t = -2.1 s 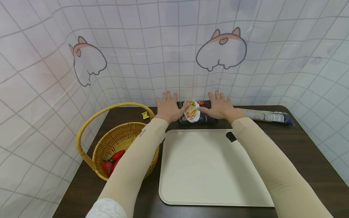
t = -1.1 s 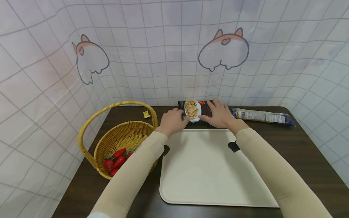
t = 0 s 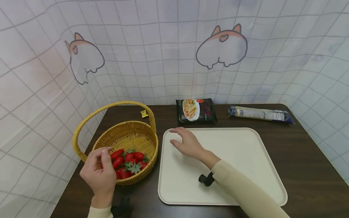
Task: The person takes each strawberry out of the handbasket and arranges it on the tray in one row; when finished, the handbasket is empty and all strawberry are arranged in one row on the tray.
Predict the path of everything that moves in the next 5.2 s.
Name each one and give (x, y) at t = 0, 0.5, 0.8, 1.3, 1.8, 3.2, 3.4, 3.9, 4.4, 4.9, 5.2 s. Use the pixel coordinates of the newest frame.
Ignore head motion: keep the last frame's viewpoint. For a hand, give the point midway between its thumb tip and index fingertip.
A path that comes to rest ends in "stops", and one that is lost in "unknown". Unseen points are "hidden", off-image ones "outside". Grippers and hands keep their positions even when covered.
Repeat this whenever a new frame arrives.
red strawberry: (139, 156) (139, 156) (139, 156) (139, 156) (139, 156) (139, 149) (139, 148) (143, 142) (151, 140) (156, 139) (164, 137)
yellow wicker handbasket: (125, 151) (125, 151) (127, 150) (130, 146) stops
left hand: (109, 148) (92, 149) (99, 143) (102, 135) (106, 137) (104, 144) stops
right hand: (170, 135) (158, 136) (154, 138) (146, 144) (135, 144) (139, 151) (138, 148) (140, 140) (147, 139) (157, 136) (164, 134)

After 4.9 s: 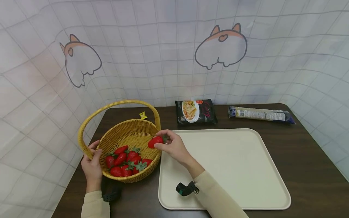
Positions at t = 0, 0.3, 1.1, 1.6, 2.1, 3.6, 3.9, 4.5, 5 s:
red strawberry: (156, 142) (164, 141) (182, 139) (177, 144) (174, 149) (167, 152) stops
right hand: (156, 139) (163, 137) (182, 133) (176, 138) (172, 143) (168, 146) (172, 140) (154, 138) (134, 148)

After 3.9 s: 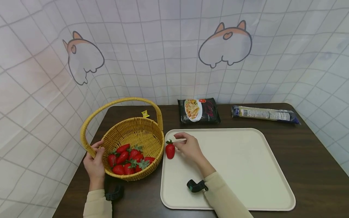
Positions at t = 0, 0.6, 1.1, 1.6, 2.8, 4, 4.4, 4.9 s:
red strawberry: (139, 159) (139, 159) (139, 159) (139, 159) (137, 159) (130, 154) (131, 150) (139, 144)
right hand: (174, 139) (157, 137) (137, 146) (135, 149) (136, 158) (131, 154) (133, 145) (139, 141)

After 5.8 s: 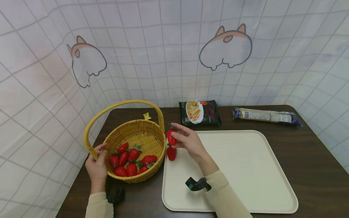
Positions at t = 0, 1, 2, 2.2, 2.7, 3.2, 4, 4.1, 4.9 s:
red strawberry: (172, 137) (186, 145) (182, 152) (182, 152) (181, 152) stops
right hand: (172, 129) (184, 140) (181, 145) (181, 146) (180, 147) (183, 141) (170, 136) (164, 135) (139, 150)

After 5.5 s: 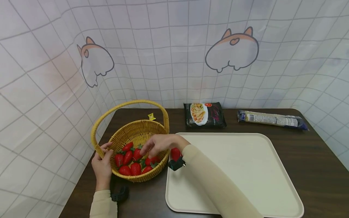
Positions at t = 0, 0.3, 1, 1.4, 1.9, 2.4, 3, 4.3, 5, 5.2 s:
red strawberry: (152, 160) (152, 160) (149, 161) (147, 159) (147, 154) (157, 148) (176, 146) (201, 149) (196, 153) (195, 153)
right hand: (146, 154) (147, 155) (147, 163) (144, 160) (142, 151) (154, 143) (173, 139) (199, 144) (195, 148) (195, 147)

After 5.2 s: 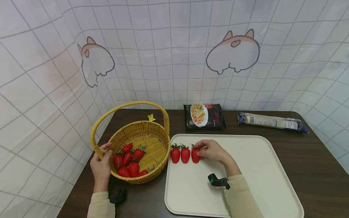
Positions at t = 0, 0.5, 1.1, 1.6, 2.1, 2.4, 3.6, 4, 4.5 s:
right hand: (195, 149) (194, 149) (197, 143) (186, 138) (158, 143) (145, 144) (141, 171) stops

